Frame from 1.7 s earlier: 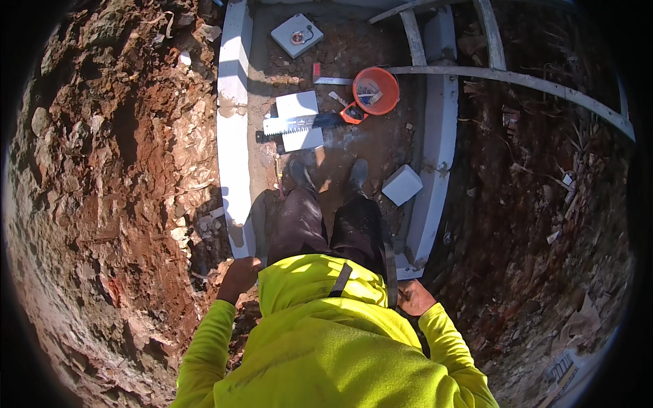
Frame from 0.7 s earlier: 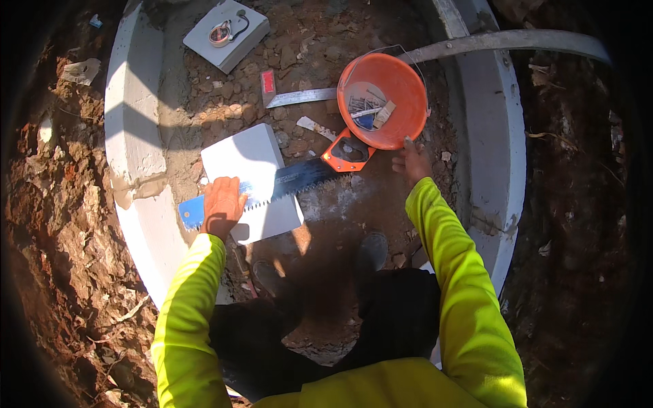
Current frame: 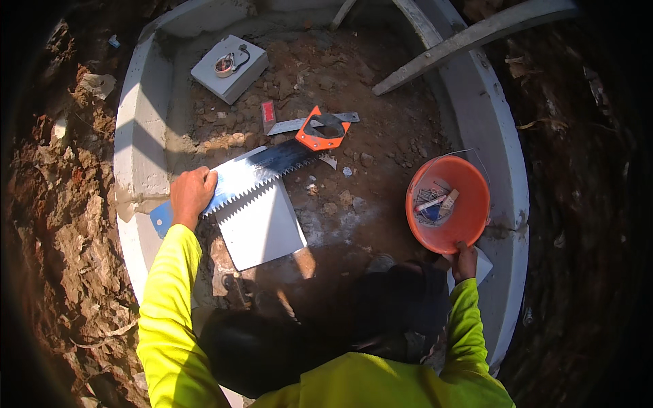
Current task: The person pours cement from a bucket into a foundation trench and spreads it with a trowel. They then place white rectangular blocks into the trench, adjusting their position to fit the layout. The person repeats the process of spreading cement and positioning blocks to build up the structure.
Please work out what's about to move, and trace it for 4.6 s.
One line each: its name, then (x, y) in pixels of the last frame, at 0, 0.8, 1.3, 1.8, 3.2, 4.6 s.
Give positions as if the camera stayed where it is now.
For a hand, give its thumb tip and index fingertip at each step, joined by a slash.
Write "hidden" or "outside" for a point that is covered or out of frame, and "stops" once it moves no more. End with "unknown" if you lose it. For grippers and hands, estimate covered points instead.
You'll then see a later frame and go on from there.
hand saw with blue blade and orange handle: (260, 169) (349, 83) (386, 105) (536, 184) (483, 66) (483, 66)
orange bucket holding small items: (447, 204) (447, 216) (447, 216) (447, 216) (438, 206) (357, 55)
left hand: (215, 173)/(206, 180) (336, 100)/(340, 112) (402, 142)/(407, 152) (292, 88)/(298, 92) (149, 149)/(153, 149) (228, 230)/(238, 236)
right hand: (459, 239)/(457, 234) (428, 217)/(423, 201) (464, 203)/(449, 192) (536, 282)/(532, 276) (473, 190)/(470, 183) (260, 209)/(275, 192)

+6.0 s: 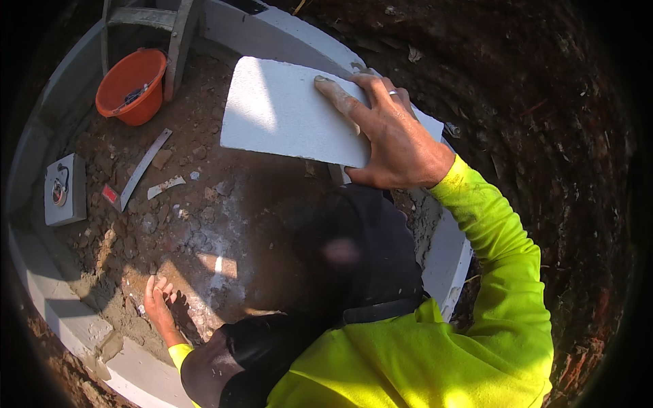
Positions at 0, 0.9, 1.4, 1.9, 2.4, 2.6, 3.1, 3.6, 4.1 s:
large white rectangular block: (321, 114) (409, 205) (409, 205) hidden hidden hidden hidden hidden hidden
small white block: hidden (353, 159) (328, 158) hidden hidden hidden hidden hidden hidden
left hand: (154, 286)/(151, 275) (103, 274)/(98, 262) (96, 282)/(87, 271) (141, 252)/(134, 236) (325, 264)/(304, 257) (292, 281)/(271, 275) (289, 287)/(270, 278) (280, 293)/(262, 275) (276, 280)/(260, 259)
right hand: (354, 164)/(323, 85) (375, 164)/(395, 146) (335, 177)/(353, 140) (347, 167)/(336, 145) (135, 112)/(121, 100) (144, 168)/(129, 156) (158, 160)/(145, 149) (156, 167)/(150, 154) (154, 168)/(146, 159)

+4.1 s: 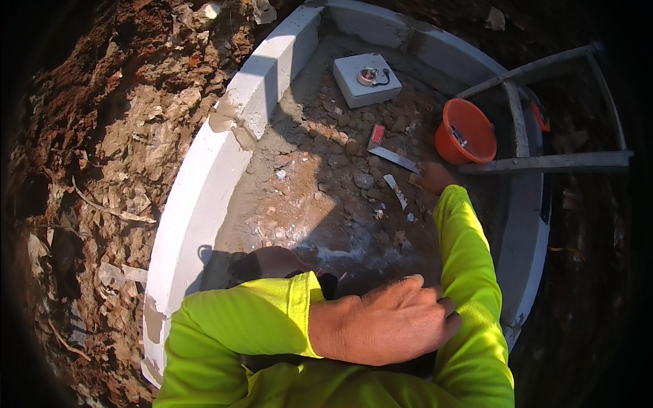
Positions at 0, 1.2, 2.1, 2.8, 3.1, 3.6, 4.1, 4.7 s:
left hand: (422, 333)/(433, 319) (480, 297)/(481, 283) (460, 305)/(462, 290) (447, 299)/(446, 291) (443, 300)/(444, 291) (448, 293)/(448, 284) (277, 164)/(258, 137) (251, 171)/(232, 150)
right hand: (415, 180)/(418, 167) (417, 175)/(417, 164) (401, 176)/(403, 163) (394, 178)/(396, 166) (394, 178)/(396, 166) (387, 178)/(386, 163) (392, 169)/(388, 155) (408, 161)/(409, 146)

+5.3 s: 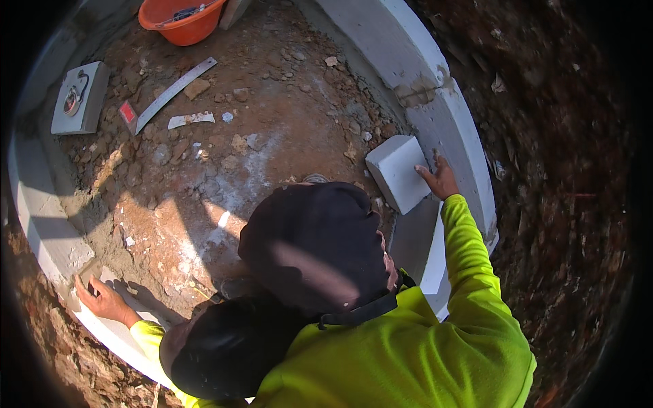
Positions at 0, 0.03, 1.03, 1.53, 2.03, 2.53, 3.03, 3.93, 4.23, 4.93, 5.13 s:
large white rectangular block: (423, 250) (423, 250) (459, 246) (227, 145) (101, 226) (103, 245) (103, 244) (104, 238) (98, 235) (104, 237) (104, 236)
left hand: (88, 276)/(77, 274) (88, 273)/(77, 271) (63, 301)/(54, 300) (101, 300)/(84, 307) (109, 296)/(86, 309) (108, 298)/(85, 311) (107, 300)/(85, 307) (109, 296)/(85, 302) (109, 296)/(85, 302) (115, 297)/(87, 303) (115, 300)/(85, 305)
right hand: (416, 166)/(434, 150) (416, 169)/(434, 153) (451, 256)/(475, 224) (309, 150)/(268, 61) (119, 236)/(72, 230) (121, 262)/(83, 260) (123, 266)/(85, 260) (119, 259)/(82, 252) (113, 259)/(77, 253) stops

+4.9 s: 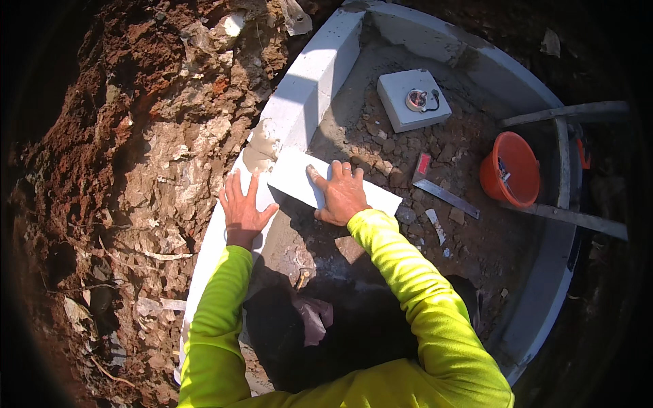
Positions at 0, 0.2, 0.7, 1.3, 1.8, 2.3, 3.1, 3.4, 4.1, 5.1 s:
left hand: (275, 206)/(256, 172) (271, 206)/(255, 170) (274, 199)/(263, 169) (279, 198)/(266, 169) (280, 196)/(265, 168) (283, 188)/(266, 164) (270, 190)/(257, 164) (260, 190)/(252, 165) (267, 193)/(255, 165) (271, 191)/(257, 165)
right hand: (323, 212)/(314, 169) (321, 212)/(313, 169) (326, 211)/(316, 166) (331, 219)/(314, 176) (334, 209)/(315, 167) (338, 206)/(319, 164) (323, 214)/(311, 171) (313, 216)/(305, 175) (318, 215)/(307, 174) (323, 213)/(311, 172)

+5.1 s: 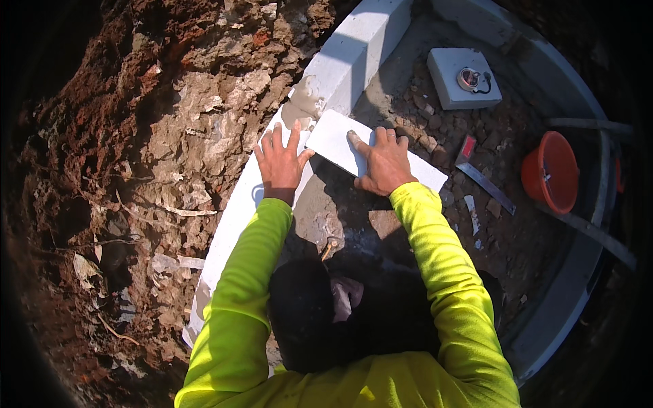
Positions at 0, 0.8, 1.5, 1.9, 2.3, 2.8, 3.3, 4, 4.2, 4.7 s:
large white rectangular block: (375, 156) (378, 156) (376, 161) (376, 162) (376, 161) (377, 159) (463, 212) (513, 288) (514, 292) (524, 304)
left hand: (310, 151)/(297, 122) (308, 151)/(298, 121) (306, 150)/(295, 121) (303, 149)/(294, 120) (304, 150)/(295, 121) (306, 151)/(295, 120) (307, 151)/(294, 123) (361, 174)/(367, 154) (365, 193)/(370, 171) (264, 327)/(259, 311)
right hand: (362, 181)/(355, 136) (361, 181)/(355, 135) (358, 179)/(353, 136) (355, 176)/(351, 133) (357, 179)/(352, 137) (360, 183)/(354, 137) (469, 258)/(473, 190) (504, 307)/(533, 275) (502, 306)/(531, 278) (483, 347)/(511, 322)

